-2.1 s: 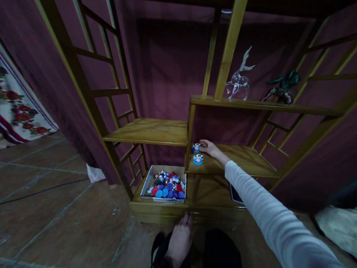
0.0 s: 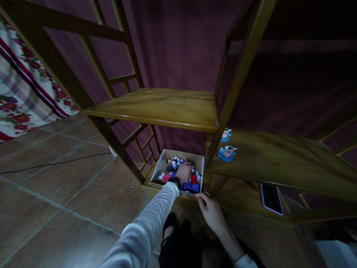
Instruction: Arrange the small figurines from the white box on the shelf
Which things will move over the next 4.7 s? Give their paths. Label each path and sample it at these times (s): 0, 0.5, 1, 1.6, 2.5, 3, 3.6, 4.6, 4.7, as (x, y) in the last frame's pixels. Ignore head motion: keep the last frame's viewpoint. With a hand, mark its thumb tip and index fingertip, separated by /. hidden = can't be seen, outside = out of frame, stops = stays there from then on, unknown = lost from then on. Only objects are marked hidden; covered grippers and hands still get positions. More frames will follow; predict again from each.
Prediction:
small blue and white cartoon figurine: hidden hidden hidden hidden hidden (185, 170) (195, 194) (198, 195) (198, 194)
round blue figurine base: (172, 189) (172, 189) (172, 189) (172, 189) (172, 189) (172, 189) (172, 189) (166, 169) (173, 176)
left hand: (191, 172)/(195, 168) (190, 182)/(193, 178) unknown
right hand: (201, 200)/(195, 199) (197, 201)/(191, 200) (197, 202)/(191, 201) (198, 204)/(191, 202) (197, 205)/(191, 204) (197, 205)/(191, 203) (199, 202)/(194, 187) (195, 199)/(195, 195) (195, 198)/(195, 193)

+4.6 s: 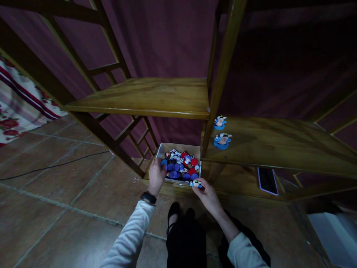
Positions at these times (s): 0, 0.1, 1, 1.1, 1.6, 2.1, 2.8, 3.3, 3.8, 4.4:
small blue and white cartoon figurine: (197, 184) (197, 183) (224, 218) (223, 222) (222, 226) (221, 227) (222, 223) (220, 218) stops
round blue figurine base: (163, 162) (171, 168) (214, 230) (216, 234) (216, 237) (214, 235) (216, 240) (213, 233) (212, 230) (211, 229)
left hand: (165, 166)/(165, 162) (171, 168)/(170, 166) (211, 227)/(211, 219) (214, 232)/(213, 223) (211, 231)/(208, 228) (211, 226)/(209, 226) (216, 234)/(213, 230) (221, 239)/(217, 226) (218, 230)/(216, 223) (219, 232)/(217, 224)
right hand: (194, 187)/(194, 184) (194, 187)/(194, 183) (226, 225)/(222, 212) (225, 229)/(221, 214) (225, 236)/(219, 223) (224, 238)/(220, 221) (223, 232)/(220, 218) (220, 226)/(219, 216) stops

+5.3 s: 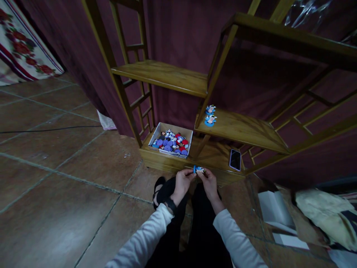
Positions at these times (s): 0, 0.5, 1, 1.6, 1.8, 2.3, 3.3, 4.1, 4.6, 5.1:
left hand: (198, 176)/(197, 172) (199, 175)/(196, 172) (195, 169)/(193, 171) (195, 169)/(194, 172) (195, 168)/(195, 170) (192, 175)/(199, 165) (196, 177)/(197, 169) (199, 172)/(198, 169) (200, 174)/(199, 171) (201, 175)/(201, 170)

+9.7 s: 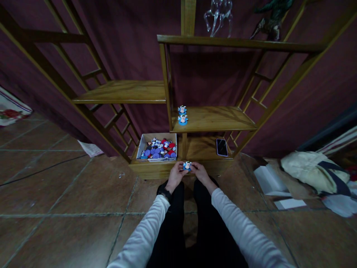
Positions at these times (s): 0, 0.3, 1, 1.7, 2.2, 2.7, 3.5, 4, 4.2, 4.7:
small blue and white cartoon figurine: (187, 165) (187, 166) (187, 166) (187, 165) (187, 165) (186, 165) (186, 164) (187, 165) (188, 166) (196, 162)
round blue figurine base: (186, 168) (187, 169) (187, 169) (187, 168) (186, 168) (186, 168) (186, 168) (187, 168) (187, 169) (194, 165)
left hand: (188, 172)/(185, 164) (189, 172)/(184, 167) (188, 172)/(185, 166) (189, 172)/(188, 167) (189, 172)/(186, 166) (189, 172)/(187, 167) (189, 171)/(187, 165) (190, 172)/(187, 165) (190, 173)/(187, 167) (197, 169)/(193, 163)
right hand: (190, 167)/(189, 166) (190, 168)/(191, 167) (190, 168)/(191, 167) (189, 169)/(190, 167) (189, 169)/(190, 167) (188, 168)/(190, 166) (190, 166)/(190, 166) (189, 167)/(190, 166) (190, 168)/(191, 167) (198, 164)/(197, 163)

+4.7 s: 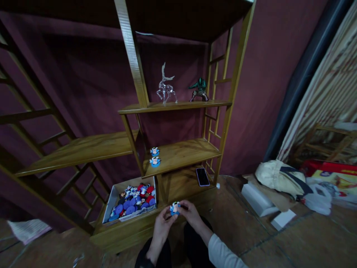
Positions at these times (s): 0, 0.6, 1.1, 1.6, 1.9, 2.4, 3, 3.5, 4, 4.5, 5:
small blue and white cartoon figurine: (176, 206) (191, 185) (186, 191) (187, 181) (192, 173) (192, 177) (177, 199) (180, 206) (181, 207) (180, 207) (176, 206)
round blue figurine base: (175, 211) (191, 190) (183, 194) (187, 185) (193, 177) (192, 180) (178, 204) (178, 211) stops
left hand: (178, 215)/(174, 207) (194, 194)/(190, 186) (189, 200)/(186, 187) (190, 189)/(186, 184) (197, 181)/(192, 174) (199, 185)/(192, 176) (182, 207)/(175, 202) (179, 214)/(180, 205) (176, 216)/(181, 207) (179, 215)/(180, 206) (180, 213)/(177, 207)
right hand: (178, 208)/(178, 207) (195, 187)/(192, 185) (188, 192)/(188, 187) (194, 182)/(192, 173) (200, 177)/(196, 171) (198, 179)/(196, 174) (181, 201)/(180, 199) (181, 208)/(182, 206) (181, 211)/(182, 209) (182, 209)/(183, 208) (180, 207)/(180, 207)

